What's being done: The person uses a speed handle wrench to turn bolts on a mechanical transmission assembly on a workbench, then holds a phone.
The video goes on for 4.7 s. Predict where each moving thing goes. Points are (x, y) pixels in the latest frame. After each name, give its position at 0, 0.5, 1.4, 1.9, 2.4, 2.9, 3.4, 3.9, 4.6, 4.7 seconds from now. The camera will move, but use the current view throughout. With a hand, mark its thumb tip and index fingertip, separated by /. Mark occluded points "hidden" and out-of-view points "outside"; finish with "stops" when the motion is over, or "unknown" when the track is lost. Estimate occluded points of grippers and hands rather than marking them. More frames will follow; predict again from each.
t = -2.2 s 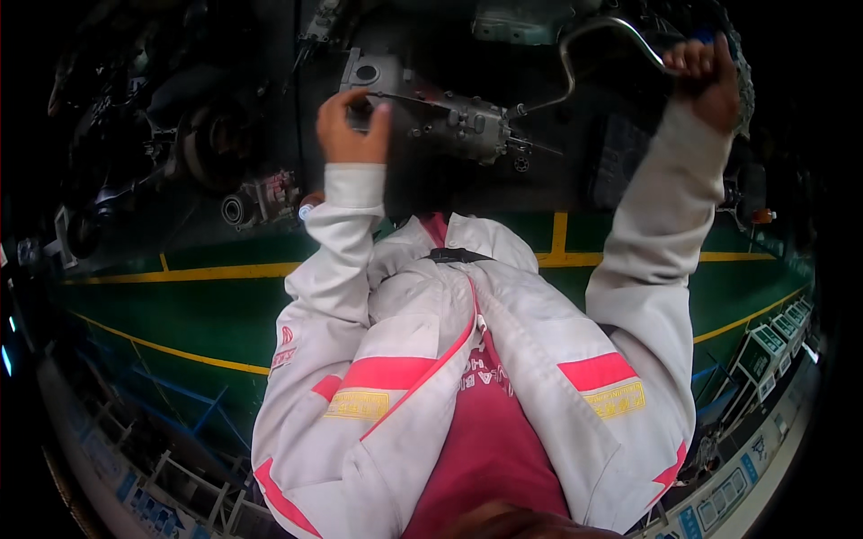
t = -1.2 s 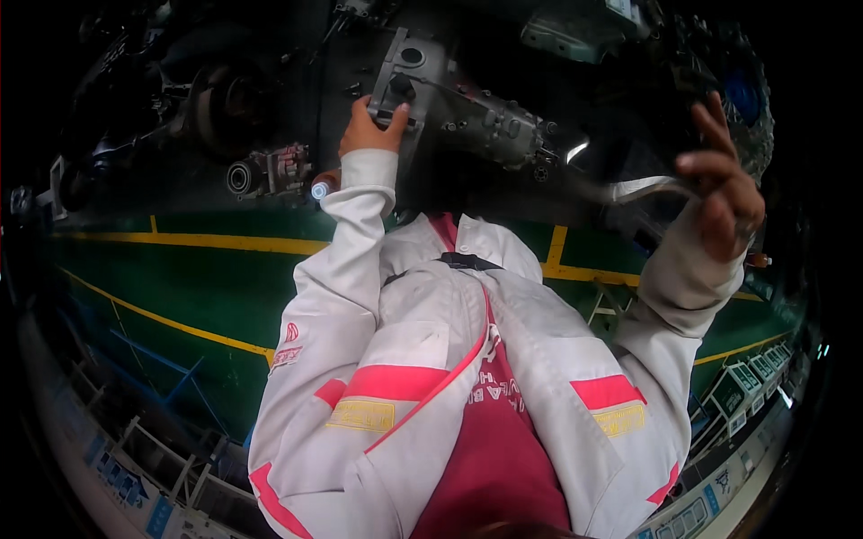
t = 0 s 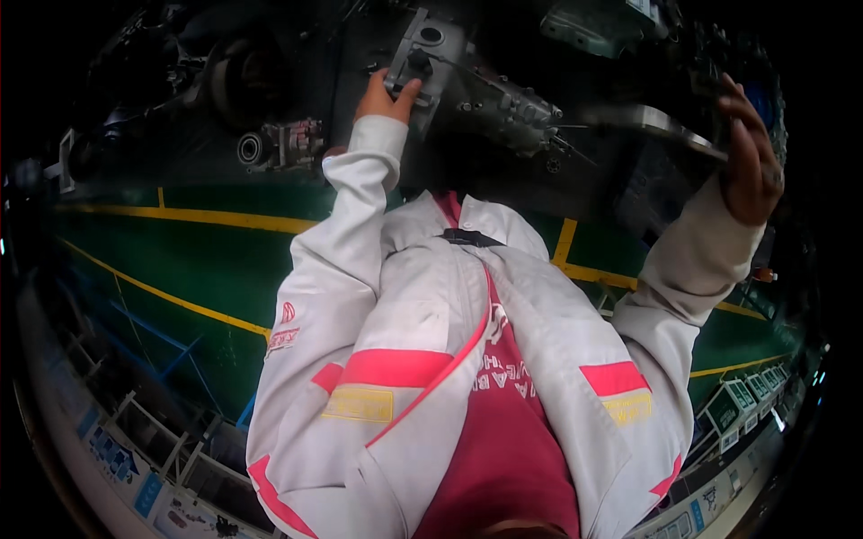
chrome speed handle wrench: (634, 117) (605, 97) (655, 88) (629, 120) (556, 177) (593, 161) (632, 84) (591, 229) (644, 118) (589, 210)
right hand: (734, 123)/(714, 123) (728, 104)/(717, 136) (757, 165)/(753, 193) (599, 188)/(617, 205) (643, 191)/(643, 179) (711, 166)/(666, 161) (704, 138)/(669, 142) (635, 172)/(632, 171) (653, 159)/(644, 144) (675, 172)/(664, 162)

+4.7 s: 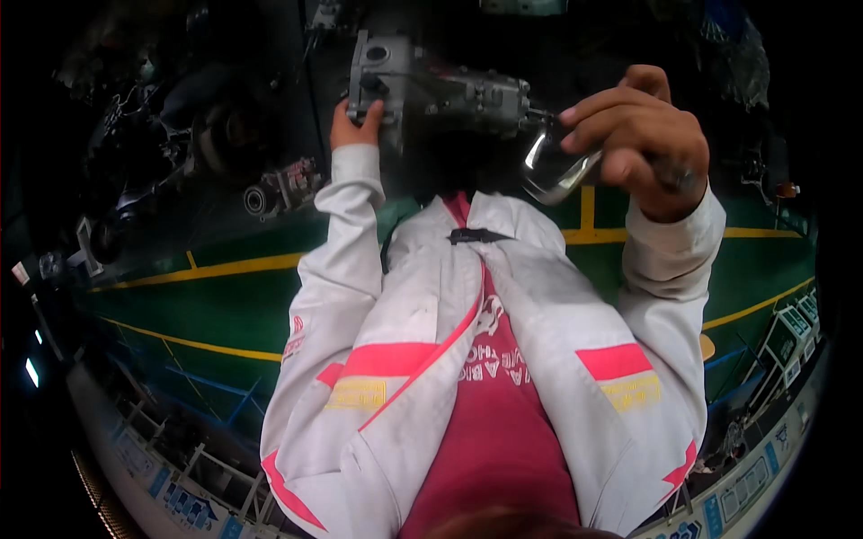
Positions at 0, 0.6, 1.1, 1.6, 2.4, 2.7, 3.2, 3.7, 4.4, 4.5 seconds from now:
chrome speed handle wrench: (550, 193) (563, 177) (594, 64) (563, 123) (508, 180) (493, 155) (370, 152) (378, 207) (366, 174) (372, 111)
left hand: (388, 101)/(355, 97) (388, 105)/(358, 99) (392, 102)/(367, 96) (389, 101)/(382, 100) (382, 107)/(377, 104) (382, 109)/(378, 107) (387, 106)/(379, 100) (386, 108)/(379, 105) stops
right hand: (625, 126)/(616, 119) (672, 139)/(651, 145) (698, 144)/(661, 136) (706, 119)/(671, 127) (701, 178)/(645, 201) (733, 204)/(666, 240) (453, 10)/(468, 127) (440, 97)/(468, 155) (379, 50)/(415, 135) (435, 43)/(464, 124)

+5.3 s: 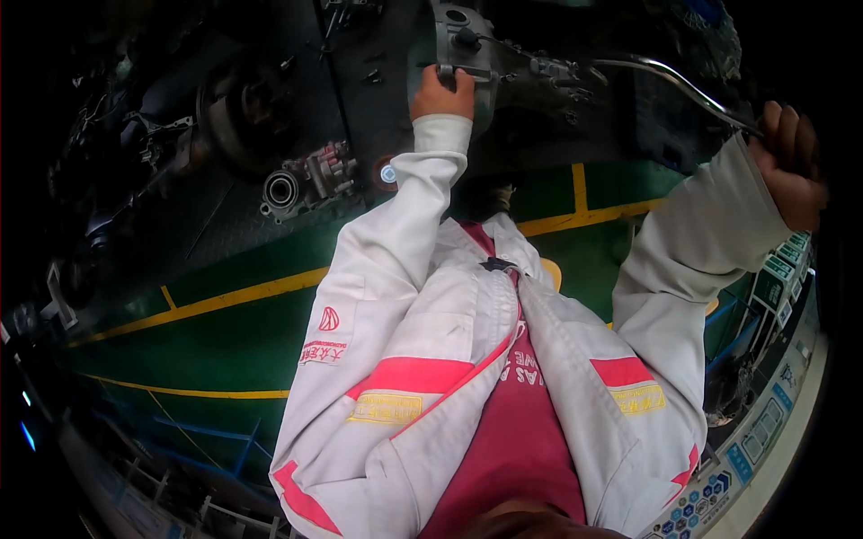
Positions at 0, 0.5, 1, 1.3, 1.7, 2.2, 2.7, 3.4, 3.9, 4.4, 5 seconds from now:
chrome speed handle wrench: (654, 67) (639, 40) outside (644, 77) (638, 71) (651, 91) (636, 86) (649, 148) (652, 114) (596, 91) (645, 84)
left hand: (463, 72)/(446, 72) (465, 72)/(444, 69) (464, 74)/(441, 72) (456, 78)/(433, 75) (456, 75)/(429, 69) (644, 121)/(632, 102) (615, 93)/(604, 90) (637, 137)/(638, 137) (687, 121)/(681, 114) (676, 101)/(666, 101) (655, 87)/(643, 84)

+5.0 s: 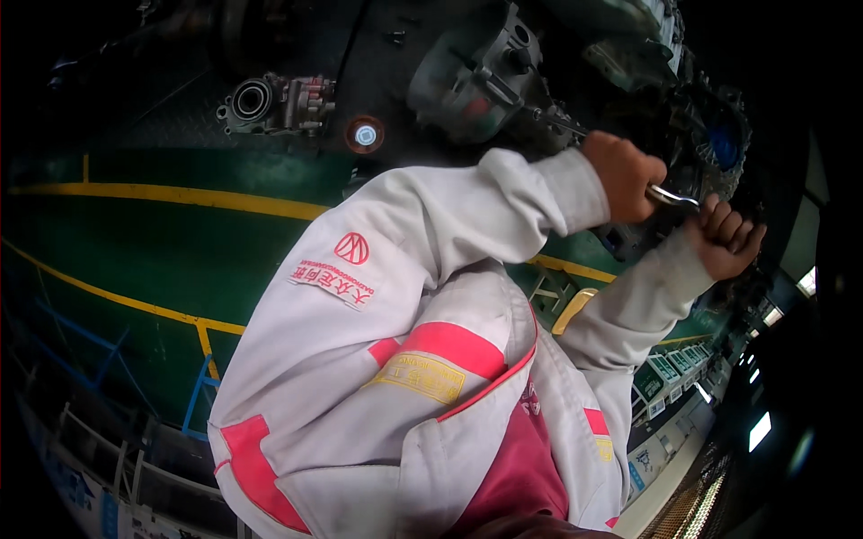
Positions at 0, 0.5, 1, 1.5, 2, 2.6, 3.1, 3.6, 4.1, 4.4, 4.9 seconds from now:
chrome speed handle wrench: (650, 190) (649, 200) (647, 144) (640, 148) (636, 135) (593, 174) (624, 91) (648, 128) (624, 139) (642, 140) (665, 138)
left hand: (656, 197)/(648, 189) (697, 336)/(710, 321) (750, 301)/(707, 297) (811, 220)/(771, 253) (762, 286)/(724, 298) (794, 199)/(764, 212) (780, 269)/(737, 259) (766, 280)/(726, 272) (777, 314)/(730, 295) (796, 374)/(775, 354) (787, 284)/(763, 271)
right hand: (762, 234)/(734, 246) (675, 203)/(669, 164) (588, 95)/(559, 105) (648, 145)/(624, 153) (611, 98)/(569, 110) (553, 198)/(551, 189) (615, 79)/(604, 87) (653, 124)/(650, 124) (666, 136)/(657, 133) (731, 186)/(716, 176) (695, 159)/(688, 166)

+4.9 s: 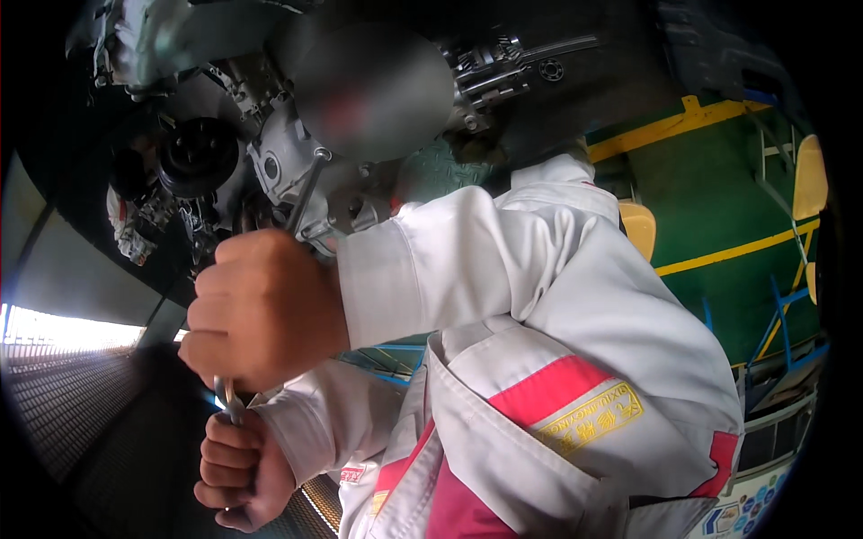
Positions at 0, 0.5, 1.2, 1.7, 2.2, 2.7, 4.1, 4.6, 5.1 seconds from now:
chrome speed handle wrench: (243, 317) (221, 303) (250, 327) (168, 277) (167, 263) (181, 335) (208, 282) (214, 286) (258, 320)
left hand: (226, 527)/(244, 494) (147, 483)/(170, 457) (130, 456)/(119, 428) outside outside (192, 519)/(180, 490) outside (212, 499)/(170, 450) (206, 500)/(231, 463)
right hand: (225, 358)/(241, 344) (200, 337)/(213, 318) (243, 379)/(246, 352) (138, 347)/(158, 315) (145, 342)/(153, 304) (174, 329)/(180, 317) (166, 267)/(200, 264) (178, 272)/(210, 271) (258, 344)/(261, 332)

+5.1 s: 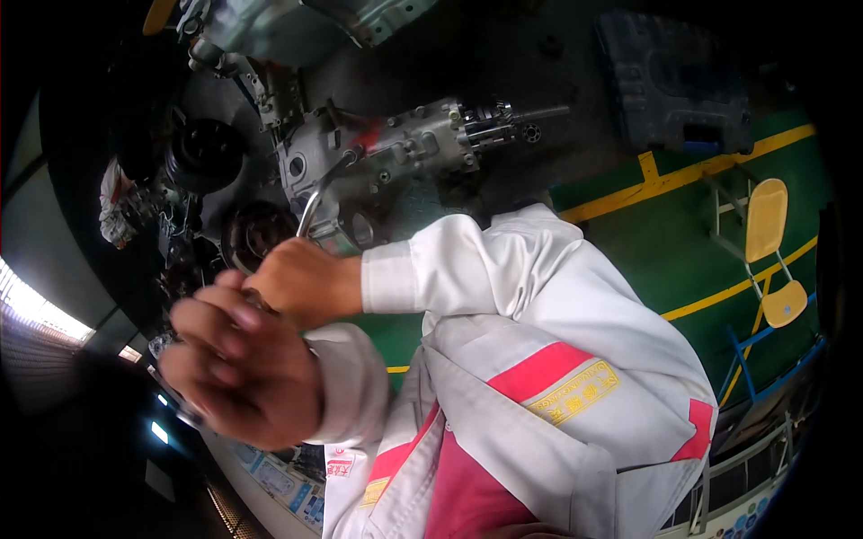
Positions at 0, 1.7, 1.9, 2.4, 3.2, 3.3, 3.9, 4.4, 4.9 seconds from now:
chrome speed handle wrench: (287, 263) (243, 277) (263, 273) (234, 264) (201, 254) (196, 240) (271, 256) (281, 250) (209, 185)
left hand: (187, 420)/(234, 379) (171, 372)/(169, 292) (177, 363)/(164, 312) (266, 311)/(269, 267) (158, 365)/(169, 295) (157, 364)/(167, 298) (129, 347)/(116, 272) (119, 330)/(107, 263) (144, 336)/(167, 304)
right hand: (259, 309)/(265, 298) (228, 217)/(236, 211) (294, 219)/(316, 221) (244, 264)/(259, 258) (205, 235)/(224, 231) (201, 223)/(224, 219) (271, 291)/(268, 276) (280, 235)/(281, 229) (228, 189)/(231, 182)

